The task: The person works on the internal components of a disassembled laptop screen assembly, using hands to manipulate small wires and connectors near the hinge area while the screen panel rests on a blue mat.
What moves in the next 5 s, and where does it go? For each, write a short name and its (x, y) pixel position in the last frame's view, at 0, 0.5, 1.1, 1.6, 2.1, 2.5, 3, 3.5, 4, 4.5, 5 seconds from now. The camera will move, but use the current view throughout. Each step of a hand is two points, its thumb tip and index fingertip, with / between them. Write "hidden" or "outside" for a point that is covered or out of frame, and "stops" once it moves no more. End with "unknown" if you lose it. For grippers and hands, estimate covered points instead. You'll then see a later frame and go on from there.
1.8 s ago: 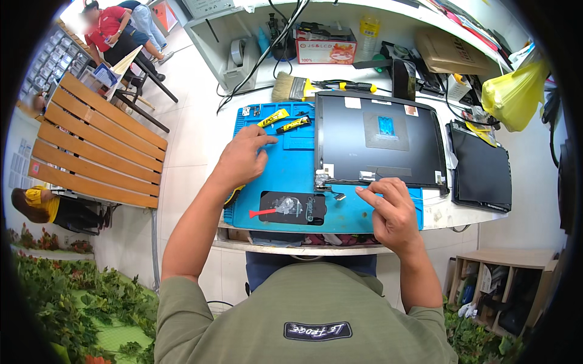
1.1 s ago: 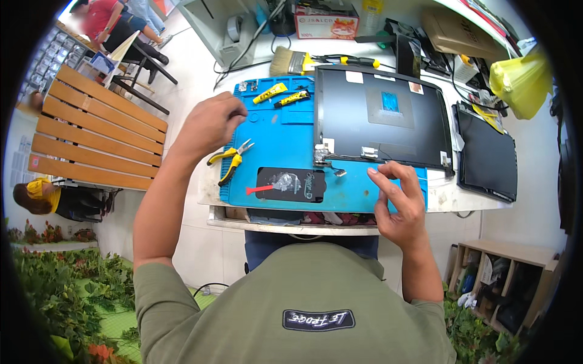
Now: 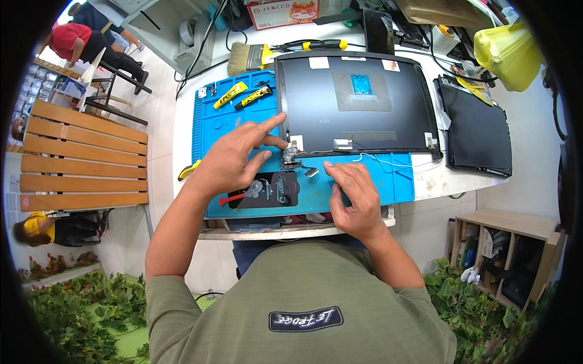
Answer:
small red plastic spatula: (232, 198) (232, 198) (232, 198) (232, 198) (232, 198) (236, 198) (238, 186) (235, 178) (239, 179) (235, 193) (247, 185)
left hand: (264, 155)/(285, 114) (269, 140)/(281, 98) (279, 104)/(280, 96) (279, 125)/(276, 101) (230, 191)/(223, 183) (227, 203)/(228, 194) (228, 185)/(231, 181) (228, 184)/(230, 174) (234, 182)/(235, 177) (229, 197)/(227, 190) (242, 190)/(243, 181)
right hand: (338, 189)/(326, 163) (338, 189)/(324, 163) (337, 190)/(323, 164) (336, 190)/(322, 166) (342, 190)/(328, 167) (284, 232)/(269, 205) (273, 236)/(264, 201) (274, 235)/(262, 202) (320, 210)/(309, 200) (313, 207)/(317, 205) (282, 219)/(273, 200)

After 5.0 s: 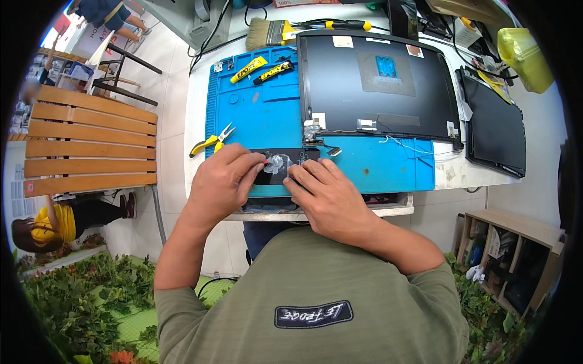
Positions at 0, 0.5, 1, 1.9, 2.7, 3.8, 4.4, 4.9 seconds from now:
small red plastic spatula: (264, 162) hidden hidden (295, 128) (300, 127) stops
left hand: (258, 168)/(260, 158) (259, 172)/(261, 166) (260, 173)/(260, 169) (287, 129)/(289, 123) (293, 125)/(294, 123) (295, 125)/(293, 121) (293, 125)/(294, 120) (295, 120)/(297, 117)
right hand: (299, 200)/(291, 179) (292, 203)/(289, 179) (293, 202)/(290, 179) (322, 155)/(325, 141) (317, 157)/(320, 148) stops

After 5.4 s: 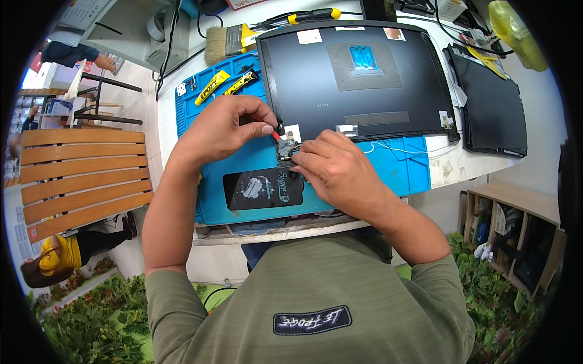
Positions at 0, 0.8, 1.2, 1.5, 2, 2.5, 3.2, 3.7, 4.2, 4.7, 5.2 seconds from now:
small red plastic spatula: (275, 136) (279, 133) (280, 135) (282, 137) (286, 136) (287, 136) (288, 134) (289, 133) (287, 131) (279, 138) (279, 144)
left hand: (270, 133)/(270, 129) (274, 131)/(274, 127) (275, 132)/(276, 126) (278, 133)/(279, 127) (278, 132)/(282, 124) (280, 130)/(284, 125) (283, 131)/(286, 123) (284, 132)/(289, 123) (277, 131)/(288, 120) (262, 142)/(269, 134) (265, 152)/(270, 142)

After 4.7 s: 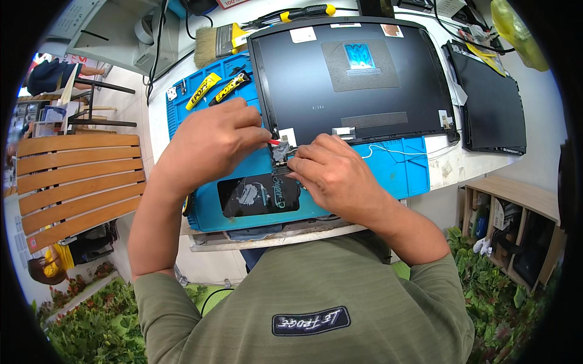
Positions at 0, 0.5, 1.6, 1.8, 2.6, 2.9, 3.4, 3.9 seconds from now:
small red plastic spatula: (273, 142) (274, 148) (274, 151) (271, 152) (262, 154) (266, 153) (262, 149) (266, 144)
left hand: (256, 147)/(262, 138) (259, 157)/(264, 147) (262, 162)/(264, 152) (260, 162)/(262, 152) (253, 164)/(253, 155) (255, 161)/(257, 151) (248, 157)/(253, 146) (253, 148)/(258, 138)

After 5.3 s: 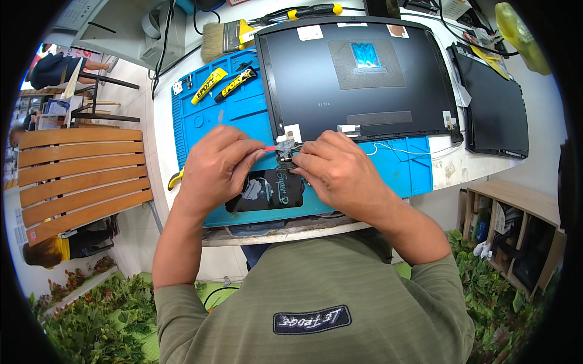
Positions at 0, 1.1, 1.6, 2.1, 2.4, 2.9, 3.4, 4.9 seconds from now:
left hand: (259, 153)/(258, 147) (255, 153)/(256, 145) (252, 154)/(254, 145) (259, 143)/(255, 141) stops

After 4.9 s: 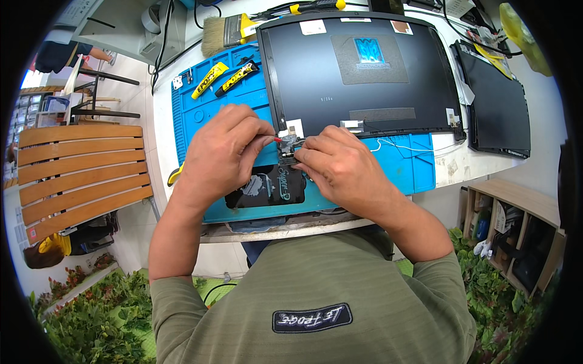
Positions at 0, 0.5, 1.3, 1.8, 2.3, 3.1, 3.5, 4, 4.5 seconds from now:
small red plastic spatula: (277, 139) (268, 138) (275, 146) (277, 147) (275, 144) (280, 138) (283, 133) (288, 130) (292, 127)
left hand: (264, 138)/(265, 134) (259, 144)/(255, 137) (268, 149)/(263, 146) (270, 151)/(265, 147) (268, 147)/(264, 143) (273, 136)/(265, 124) (278, 131)/(270, 118) (286, 128)/(275, 117) (292, 123)/(280, 115)

